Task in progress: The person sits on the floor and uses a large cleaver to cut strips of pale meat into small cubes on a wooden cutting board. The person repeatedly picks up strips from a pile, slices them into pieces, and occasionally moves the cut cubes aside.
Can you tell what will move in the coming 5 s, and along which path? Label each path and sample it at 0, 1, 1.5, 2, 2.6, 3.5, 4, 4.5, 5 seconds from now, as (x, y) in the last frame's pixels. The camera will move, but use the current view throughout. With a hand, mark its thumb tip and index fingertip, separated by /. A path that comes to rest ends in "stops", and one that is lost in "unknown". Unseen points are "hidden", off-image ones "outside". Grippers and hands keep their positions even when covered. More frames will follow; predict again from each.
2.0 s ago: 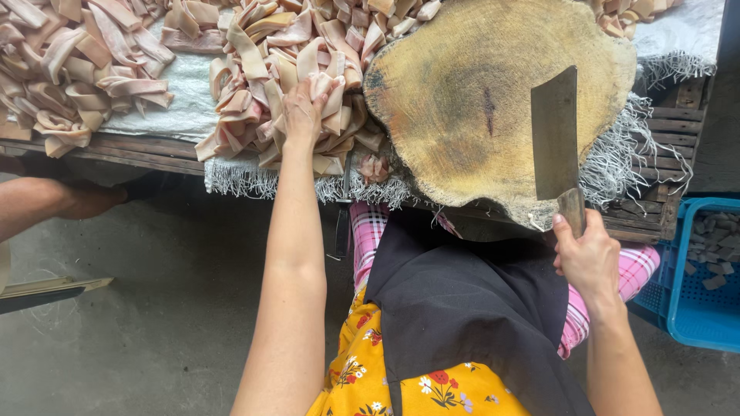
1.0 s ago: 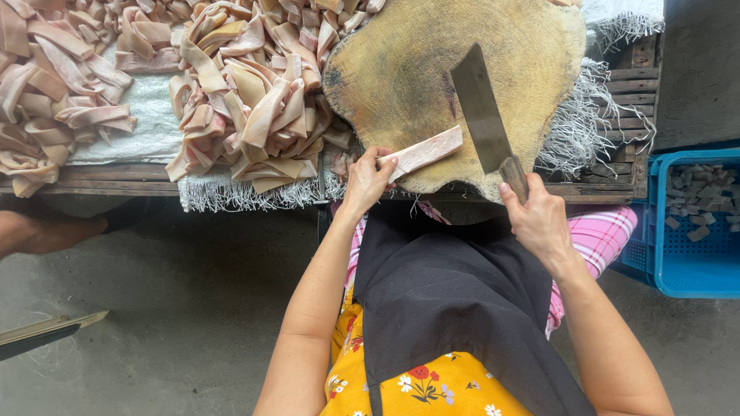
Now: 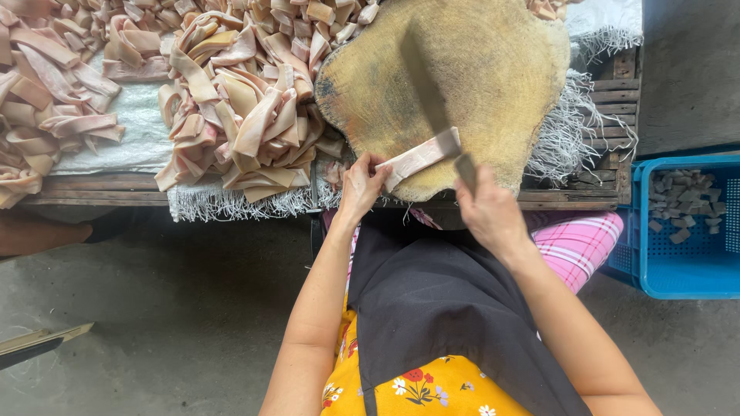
large cleaver: (435, 106) (480, 83) (443, 98) (426, 129) (422, 158) (469, 123) (475, 87) (460, 88) (444, 100)
long pale meat strip: (258, 121) (258, 121) (258, 121) (258, 121) (256, 120) (423, 153) (413, 163) stops
left hand: (389, 166)/(382, 163) (402, 158)/(395, 155) (405, 154)/(401, 147) (403, 158)/(399, 149) (265, 146)/(238, 123) (376, 174)/(407, 150) (383, 190)/(401, 159) (391, 169)/(384, 155) (390, 166)/(384, 160)
right hand: (457, 180)/(476, 173) (483, 166)/(498, 163) (470, 179)/(484, 165) (454, 189)/(461, 189) (457, 213)/(470, 200) (482, 186)/(495, 178) (479, 174)/(492, 164) (483, 176)/(501, 160) (470, 177)/(484, 168)

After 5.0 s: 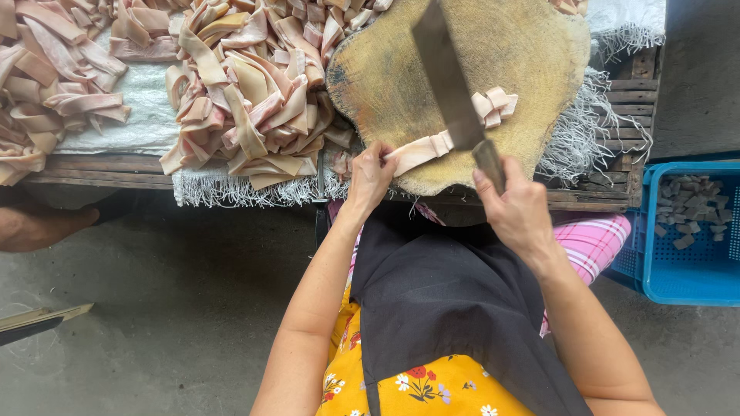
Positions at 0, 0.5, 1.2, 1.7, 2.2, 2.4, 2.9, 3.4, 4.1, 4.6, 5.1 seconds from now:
large cleaver: (453, 92) (437, 117) (448, 89) (429, 118) (411, 157) (466, 130) (484, 121) (475, 78) (449, 87) (460, 86) (459, 88)
tan and white meat strip: (244, 121) (244, 121) (244, 121) (244, 121) (244, 121) (214, 122) (386, 127) (415, 149) stops
bunch of meat cubes: (495, 106) (495, 106) (495, 106) (495, 106) (495, 106) (460, 110) (499, 97) stops
left hand: (395, 159)/(388, 153) (398, 155)/(391, 151) (396, 148)/(393, 136) (397, 154)/(393, 139) (258, 153)/(232, 150) (254, 136)/(229, 127) (385, 140)/(389, 136) (386, 156)/(380, 148) (402, 157)/(396, 153) (406, 155)/(400, 150) (403, 149)/(400, 139)
right hand: (476, 172)/(490, 163) (462, 185)/(476, 170) (471, 185)/(486, 174) (453, 186)/(463, 178) (447, 213)/(457, 202) (486, 190)/(504, 182) (495, 185)/(516, 178) (490, 160)/(506, 152) (461, 174)/(477, 165) (469, 174)/(486, 158) (479, 176)/(493, 164)

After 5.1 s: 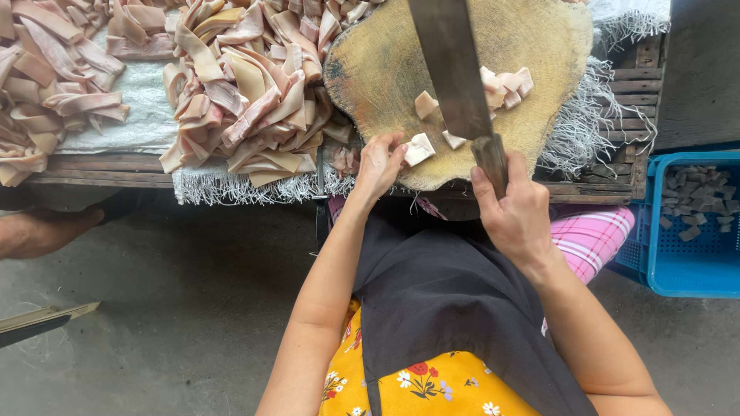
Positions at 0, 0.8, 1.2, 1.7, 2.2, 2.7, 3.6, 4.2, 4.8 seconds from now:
large cleaver: (458, 83) (413, 117) (461, 123) (476, 115) (476, 115) (476, 110) (449, 86) (427, 104) (411, 155)
pink meat strip: (252, 117) (252, 117) (250, 113) (288, 90) (332, 69) (431, 147) (434, 148) (421, 152) hidden
bunch of meat cubes: (504, 90) (504, 90) (472, 97) (496, 85) stops
left hand: (403, 146)/(400, 136) (339, 159)/(335, 146) (243, 139)/(227, 113) (291, 110)/(290, 110) (341, 82)/(325, 72) (407, 148)/(399, 140) (406, 158)/(399, 155) (404, 156)/(401, 151) (318, 121)/(311, 121)
right hand: (479, 173)/(494, 160) (447, 196)/(458, 182) (482, 183)/(498, 173) (489, 182)/(505, 179) (487, 182)/(506, 175) (492, 177)/(502, 173) (465, 180)/(483, 161) (451, 189)/(466, 166) (451, 219)/(461, 200)

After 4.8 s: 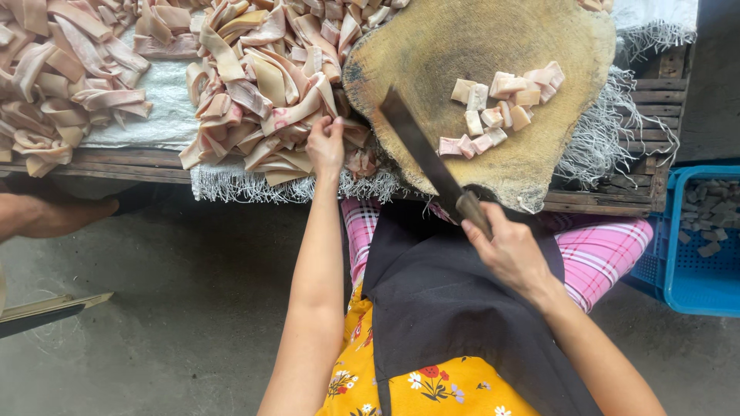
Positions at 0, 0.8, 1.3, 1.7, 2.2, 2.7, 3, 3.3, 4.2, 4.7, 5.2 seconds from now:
large cleaver: (430, 157) (495, 123) (493, 119) (463, 77) (506, 75) (456, 106) (450, 81) (450, 101) (421, 111) (535, 81) (544, 81)
long pink meat strip: (326, 97) (441, 137) (438, 138) (430, 141) (420, 149) (408, 153) (421, 150) (417, 155) (421, 153) (416, 155) hidden
bunch of meat cubes: (506, 102) (506, 102) (506, 102) (506, 102) (506, 102) (506, 102) (506, 102) (506, 102) (506, 102) (506, 102) (515, 67)
left hand: (337, 121)/(330, 120) (414, 150)/(411, 128) (411, 157)/(403, 145) (398, 153)/(395, 144) (392, 160)/(389, 154) (385, 160)/(382, 154) (397, 157)/(395, 152) (400, 157)/(396, 152) (406, 156)/(403, 151) (434, 163)/(410, 130) (487, 117)/(481, 50)
right hand: (468, 223)/(478, 204) (505, 191)/(521, 184) (505, 186)/(520, 179) (479, 165)/(493, 154) (514, 165)/(529, 155) (479, 172)/(493, 164) (469, 174)/(484, 155) (475, 174)/(488, 163) (447, 191)/(464, 177) (535, 165)/(550, 163) (536, 155)/(552, 148)

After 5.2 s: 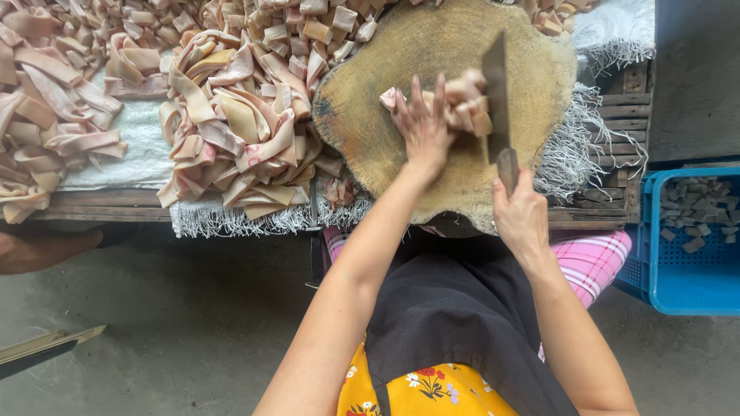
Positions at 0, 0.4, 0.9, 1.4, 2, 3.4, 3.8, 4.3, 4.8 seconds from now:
large cleaver: (498, 110) (470, 87) (417, 128) (452, 163) (453, 160) (449, 163) (459, 162) (459, 164) (458, 157)
thick pink meat strip: (274, 143) (274, 143) (271, 141) (250, 150) (396, 177) (386, 180) (393, 178) stops
bunch of meat cubes: (465, 104) (432, 102) stops
left hand: (453, 141)/(440, 81) (367, 68)/(359, 36) (268, 169)/(253, 149) (248, 153)/(252, 155) (374, 174)/(369, 163) (430, 178)/(428, 160) (434, 178)/(428, 171) (434, 179)/(425, 172) (437, 181)/(433, 161)
right hand: (498, 180)/(513, 172) (483, 173)/(497, 158) (448, 186)/(463, 173) (471, 226)/(490, 212) (471, 225)/(491, 212) (469, 227)/(491, 218) (476, 224)/(497, 216) (475, 224)/(495, 223) (475, 219)/(497, 211)

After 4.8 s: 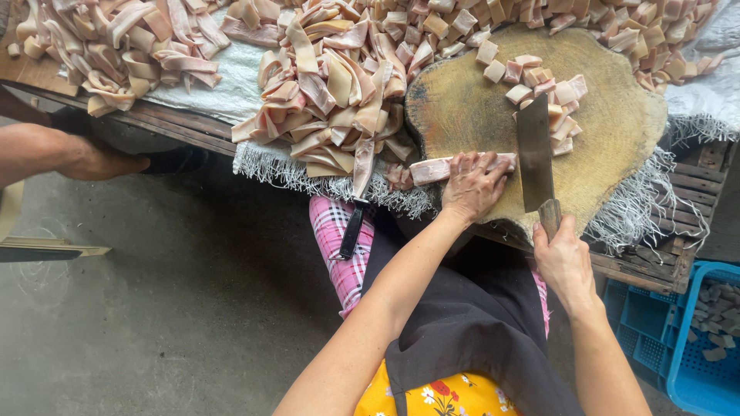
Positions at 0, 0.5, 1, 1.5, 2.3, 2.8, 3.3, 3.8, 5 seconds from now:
large cleaver: (536, 162) (535, 156) (538, 105) (510, 133) (511, 142) (493, 126) (489, 101) (547, 106) (549, 113)
left hand: (503, 183)/(505, 162) (411, 156)/(405, 158) (421, 176)/(420, 168) (421, 174)/(421, 167) (417, 177)/(418, 172) (433, 188)/(434, 176) (431, 175)/(430, 165) (436, 172)/(435, 160) (456, 171)/(449, 163)
right hand: (537, 224)/(558, 224) (537, 219)/(557, 217) (541, 195)/(558, 186) (524, 194)/(538, 193) (526, 203)/(538, 203) (505, 192)/(524, 184) (503, 158)/(519, 156) (545, 186)/(561, 183) (537, 199)/(552, 193)

